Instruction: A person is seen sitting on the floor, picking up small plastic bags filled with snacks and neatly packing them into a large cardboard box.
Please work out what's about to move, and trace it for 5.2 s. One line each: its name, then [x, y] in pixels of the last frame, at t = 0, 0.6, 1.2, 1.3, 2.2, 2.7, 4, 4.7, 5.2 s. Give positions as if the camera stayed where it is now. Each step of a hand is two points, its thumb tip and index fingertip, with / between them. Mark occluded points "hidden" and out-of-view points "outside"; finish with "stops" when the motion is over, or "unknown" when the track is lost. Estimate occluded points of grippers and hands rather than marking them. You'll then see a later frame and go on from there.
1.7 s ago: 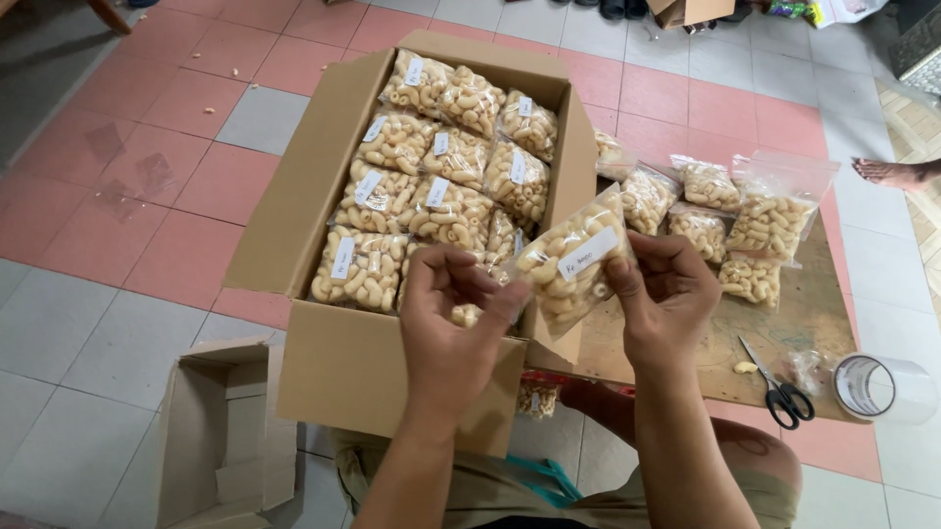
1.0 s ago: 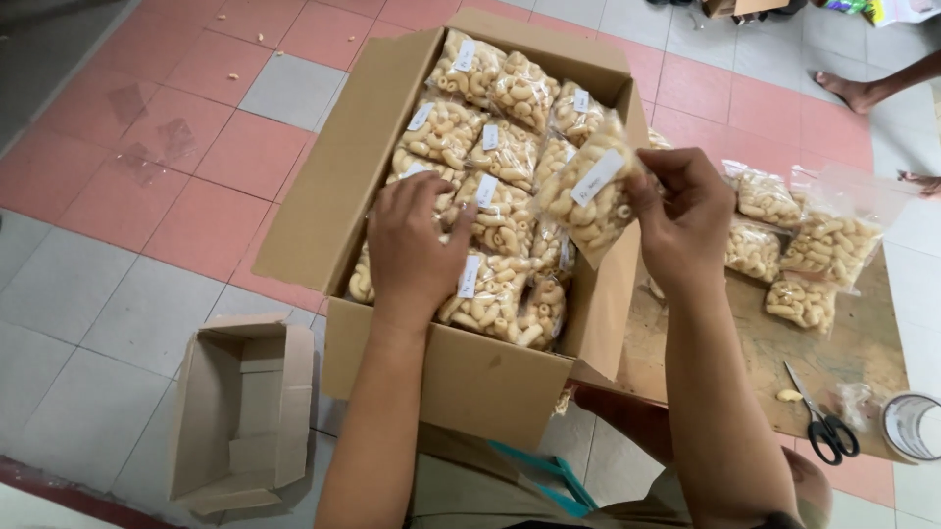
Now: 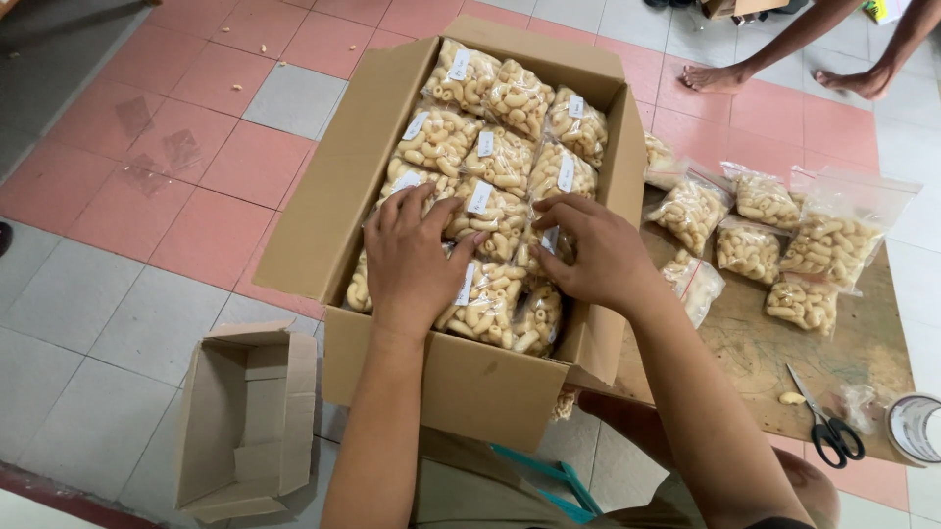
labelled plastic snack bag: [545, 247] hidden hidden hidden hidden hidden hidden [662, 318] [662, 318]
large cardboard box of snack bags: [470, 238] [470, 238] [470, 238] [470, 238] [470, 238] [470, 238] [481, 240] [477, 226] [485, 218]
left hand: [482, 239]/[459, 207] [483, 239]/[459, 207] [483, 230]/[461, 206] [481, 232]/[460, 208] [481, 230]/[459, 218] [465, 217]/[452, 220] [476, 385]/[385, 365] [509, 251]/[471, 187] [498, 162]/[463, 122]
right hand: [537, 257]/[542, 233] [515, 246]/[513, 199] [499, 268]/[506, 204] [500, 268]/[506, 205] [503, 264]/[508, 207] [506, 263]/[516, 199] [540, 242]/[550, 179] [529, 247]/[560, 177] [491, 269]/[508, 207]

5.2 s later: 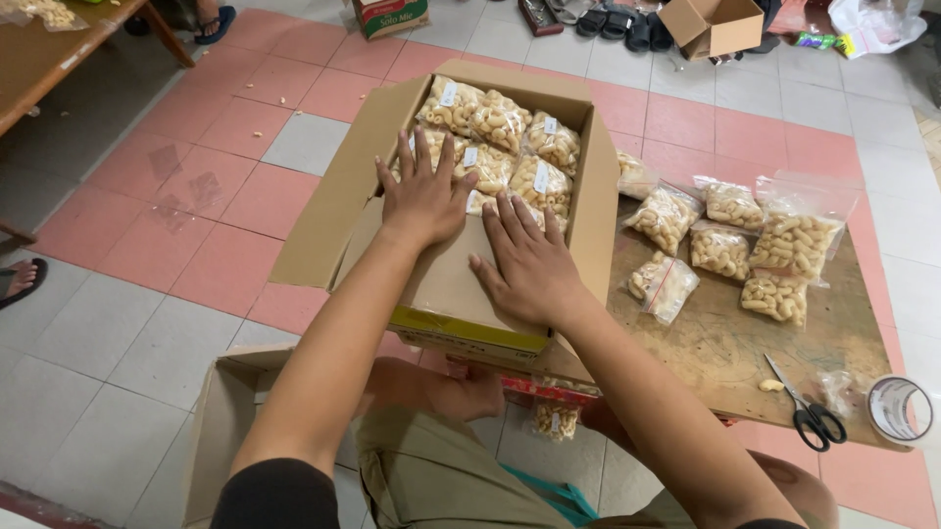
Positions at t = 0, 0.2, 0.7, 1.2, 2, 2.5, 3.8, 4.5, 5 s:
large cardboard box of snack bags: [473, 228] [472, 232] [469, 229] [470, 228] [481, 233] [498, 254] [520, 267] [548, 312] [549, 314]
left hand: [476, 171]/[447, 141] [473, 165]/[443, 140] [472, 174]/[447, 152] [472, 175]/[446, 151] [481, 188]/[454, 166] [508, 165]/[463, 142] [463, 136]/[435, 125] [457, 243]/[406, 233] [485, 210]/[452, 191]
right hand: [472, 261]/[487, 209] [469, 237]/[483, 198] [465, 219]/[480, 187] [465, 220]/[475, 191] [487, 239]/[488, 206] [517, 264]/[516, 222] [514, 350]/[515, 285] [649, 300]/[650, 252] [613, 314]/[657, 269]

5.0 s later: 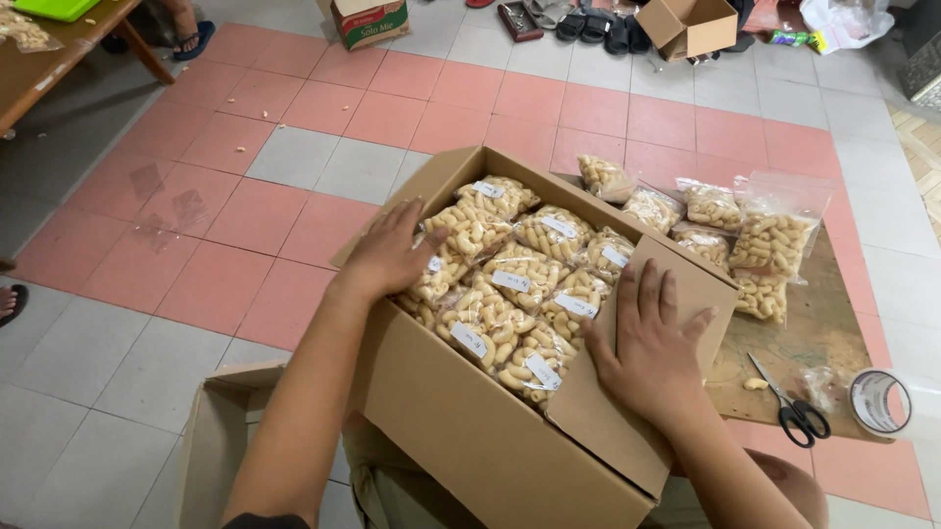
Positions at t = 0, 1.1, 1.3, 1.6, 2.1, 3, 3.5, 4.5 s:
large cardboard box of snack bags: [526, 320] [533, 315] stops
left hand: [453, 222]/[422, 203] [390, 240]/[428, 252] [464, 269]/[462, 258] [481, 259]/[472, 215] [480, 256]/[488, 224] [525, 294]/[531, 237] [529, 295]/[526, 235] [533, 303]/[524, 237]
right hand: [586, 319]/[628, 271] [594, 311]/[613, 245] [595, 314]/[613, 245] [590, 313]/[611, 247] stops

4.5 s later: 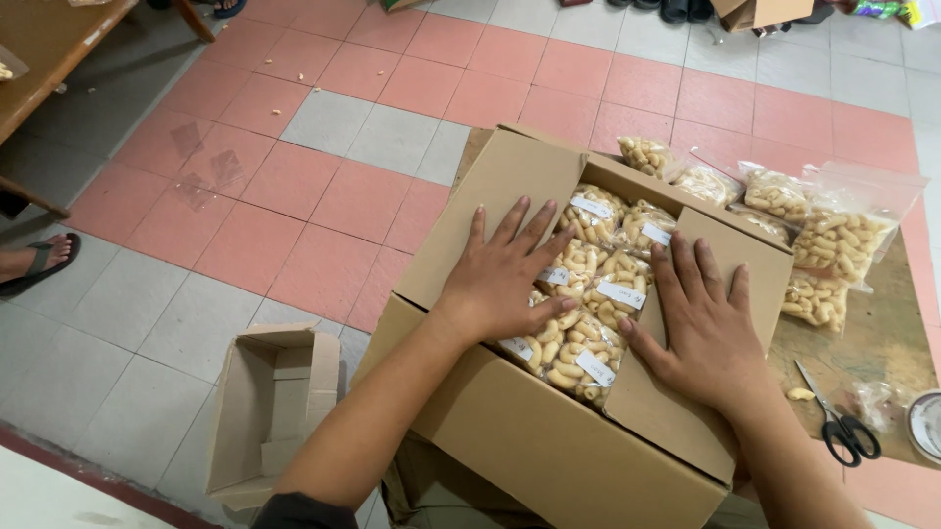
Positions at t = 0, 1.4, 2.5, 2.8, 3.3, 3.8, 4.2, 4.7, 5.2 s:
large cardboard box of snack bags: [579, 312] [568, 316] [513, 300] stops
left hand: [575, 301]/[569, 226] [562, 307]/[554, 230] [503, 289]/[460, 209] [502, 287]/[462, 210] [507, 286]/[464, 209] [506, 278]/[466, 210] [509, 283]/[472, 211] [512, 285]/[473, 211] [505, 247]/[479, 194]
right hand: [626, 325]/[663, 247] [613, 330]/[647, 247] [554, 290]/[574, 214] [556, 291]/[576, 214] [558, 291]/[578, 215] [557, 292]/[577, 215] [555, 293]/[573, 218] stops

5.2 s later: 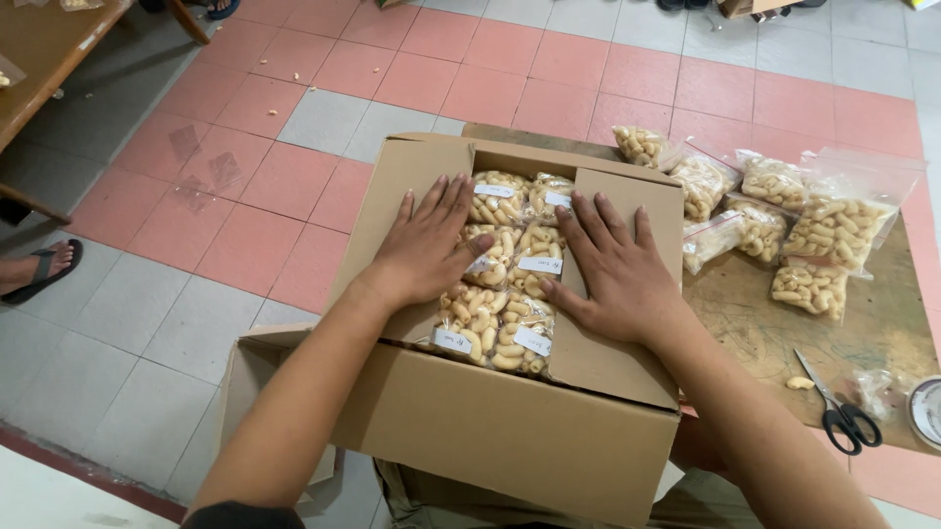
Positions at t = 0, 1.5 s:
left hand: [495, 238]/[469, 187] [520, 244]/[499, 188]
right hand: [544, 285]/[561, 210] [563, 259]/[592, 201]

